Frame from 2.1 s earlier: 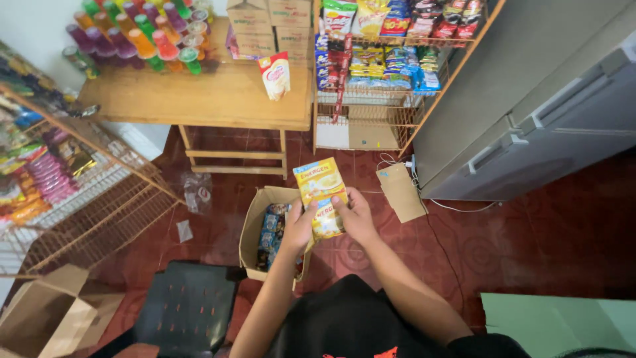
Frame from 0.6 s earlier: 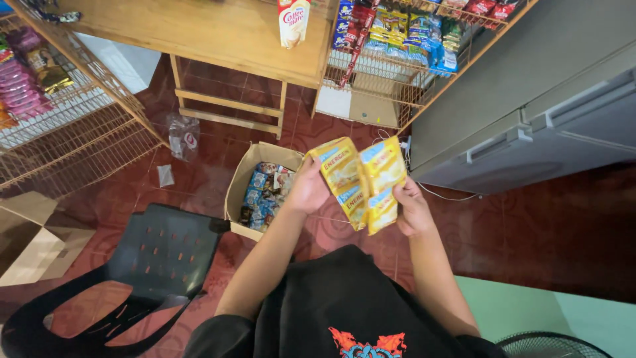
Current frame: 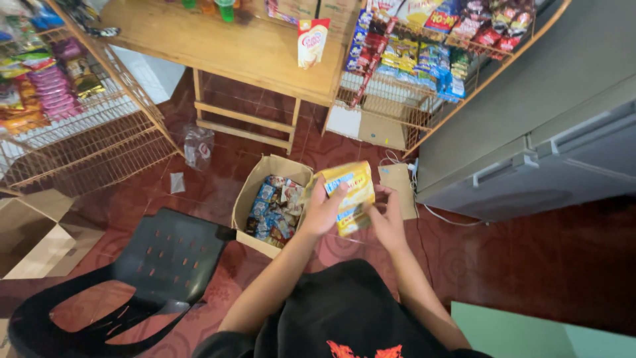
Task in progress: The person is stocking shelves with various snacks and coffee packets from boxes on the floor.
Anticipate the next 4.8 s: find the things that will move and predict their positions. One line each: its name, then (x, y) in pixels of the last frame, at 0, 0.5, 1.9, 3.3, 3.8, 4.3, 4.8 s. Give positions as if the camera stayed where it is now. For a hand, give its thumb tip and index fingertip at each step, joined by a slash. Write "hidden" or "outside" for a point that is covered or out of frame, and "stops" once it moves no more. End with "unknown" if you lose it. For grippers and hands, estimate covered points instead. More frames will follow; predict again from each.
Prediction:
yellow Energen sachet strip: (350, 197) (347, 198) (347, 212) (345, 219) (343, 204) (347, 204) (356, 184)
left hand: (345, 184)/(344, 172) (349, 198)/(347, 187) (346, 199)/(345, 191) (348, 194)/(348, 188) (343, 182)/(343, 181) (349, 179)/(349, 183) (354, 188)/(348, 174)
right hand: (364, 204)/(373, 190) (358, 202)/(362, 186) (351, 214)/(356, 199) (348, 216)/(359, 193) (351, 208)/(362, 197) (354, 194)/(362, 187) (379, 164)/(382, 159)

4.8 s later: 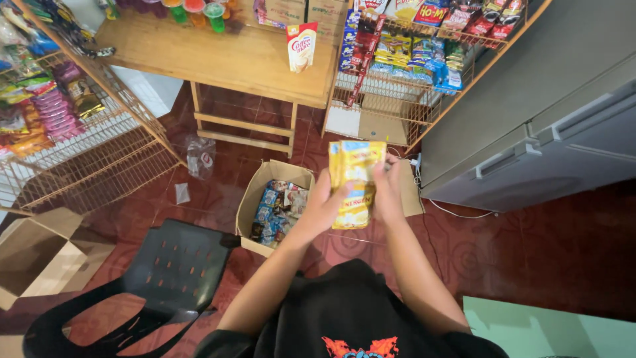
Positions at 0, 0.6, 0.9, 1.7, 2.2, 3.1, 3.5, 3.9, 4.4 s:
yellow Energen sachet strip: (355, 183) (383, 166) (379, 185) (347, 195) (349, 202) (384, 199) (428, 187) (454, 184) (435, 152)
left hand: (353, 187)/(347, 174) (342, 220)/(341, 188) (320, 190)/(322, 180) (345, 191)/(339, 176) (345, 197)/(338, 172) (376, 199)/(370, 194) (412, 181)/(414, 183) (439, 180)/(439, 181) (420, 145)/(419, 152)
right hand: (377, 162)/(381, 156) (390, 162)/(387, 149) (408, 177)/(392, 161) (352, 198)/(360, 180) (357, 193)/(362, 177) (398, 188)/(402, 177) (445, 177)/(445, 167) (470, 174)/(470, 163) (449, 139)/(452, 130)

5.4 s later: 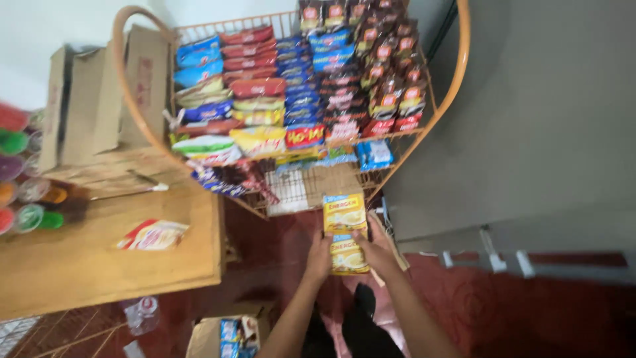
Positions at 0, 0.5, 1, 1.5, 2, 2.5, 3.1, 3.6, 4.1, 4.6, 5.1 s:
yellow Energen sachet strip: (347, 233) (351, 180) (356, 145) (358, 108) (345, 124) (352, 123) stops
left hand: (329, 233)/(330, 231) (341, 180)/(339, 172) (345, 161)/(341, 146) (354, 166)/(337, 141) (350, 163)/(340, 140) (349, 163)/(333, 140) (350, 165)/(331, 142) (351, 166)/(332, 142) (352, 161)/(331, 141) stops
right hand: (354, 231)/(361, 211) (357, 177)/(362, 161) (361, 151)/(367, 137) (365, 103)/(364, 91) (352, 138)/(348, 118) (361, 140)/(352, 127) (355, 133)/(361, 118) (343, 143)/(345, 130) stops

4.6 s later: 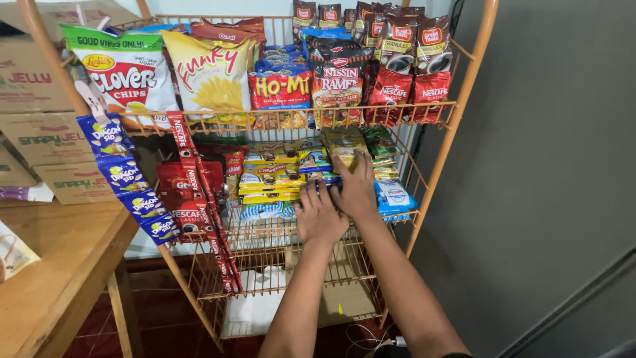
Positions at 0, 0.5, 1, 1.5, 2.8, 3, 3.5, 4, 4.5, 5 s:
left hand: (341, 209)/(318, 178) (341, 209)/(319, 179) (338, 196)/(313, 173) (341, 205)/(313, 170) (312, 189)/(290, 169) (315, 193)/(297, 170) (331, 214)/(324, 193) (331, 207)/(316, 187) (318, 207)/(322, 202) (289, 190)/(318, 193)
right hand: (333, 188)/(334, 154) (334, 187)/(334, 156) (331, 186)/(333, 158) (352, 164)/(374, 133) (331, 196)/(336, 163) (328, 199)/(338, 166) (334, 213)/(338, 208) (327, 209)/(339, 188) (342, 221)/(325, 227) (319, 192)/(290, 204)

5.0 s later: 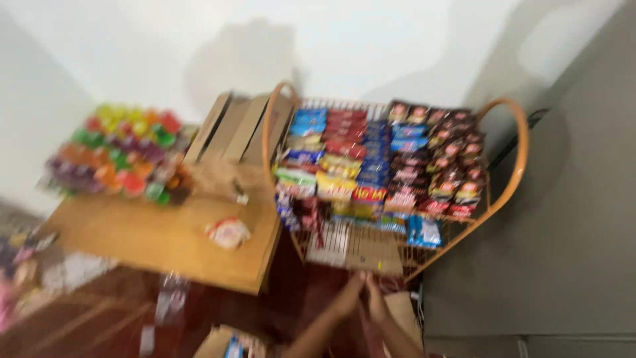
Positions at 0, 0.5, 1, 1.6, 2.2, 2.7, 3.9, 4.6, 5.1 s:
blue Bear Brand milk sachet strip: (235, 348) (235, 348) (235, 348) (235, 348) (235, 348) (235, 348) outside outside outside
left hand: (361, 274)/(374, 270) outside outside outside outside outside outside outside outside
right hand: (373, 280)/(360, 274) (327, 339)/(317, 353) outside outside outside outside outside outside outside

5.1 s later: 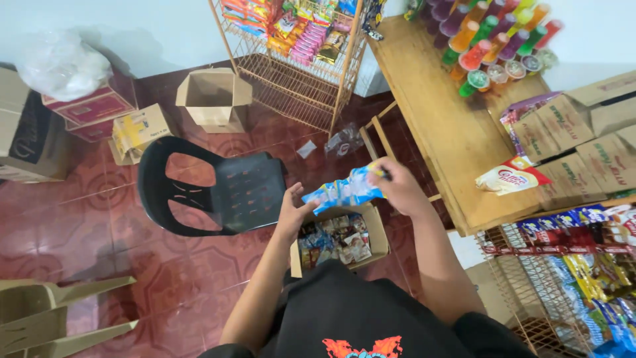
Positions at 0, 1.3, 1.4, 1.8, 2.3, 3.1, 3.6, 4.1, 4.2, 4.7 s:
blue Bear Brand milk sachet strip: (345, 191) (326, 175) (326, 172) (335, 195) (335, 196) (356, 192) (340, 206) (339, 225) (338, 224) (347, 209)
left hand: (317, 202)/(300, 184) (324, 181)/(331, 183) (324, 179)/(330, 181) (322, 189)/(297, 163) (317, 189)/(308, 177) (331, 217)/(333, 206) (321, 190)/(312, 183) (324, 198)/(313, 199) (316, 199)/(310, 202) (322, 228)/(316, 242)
right hand: (368, 177)/(370, 173) (340, 204)/(334, 191) (343, 197)/(340, 195) (348, 192)/(343, 189) (347, 187)/(344, 183) (374, 185)/(372, 171) (357, 207)/(352, 198) (340, 206)/(328, 215) (342, 206)/(332, 209) (354, 197)/(351, 189)

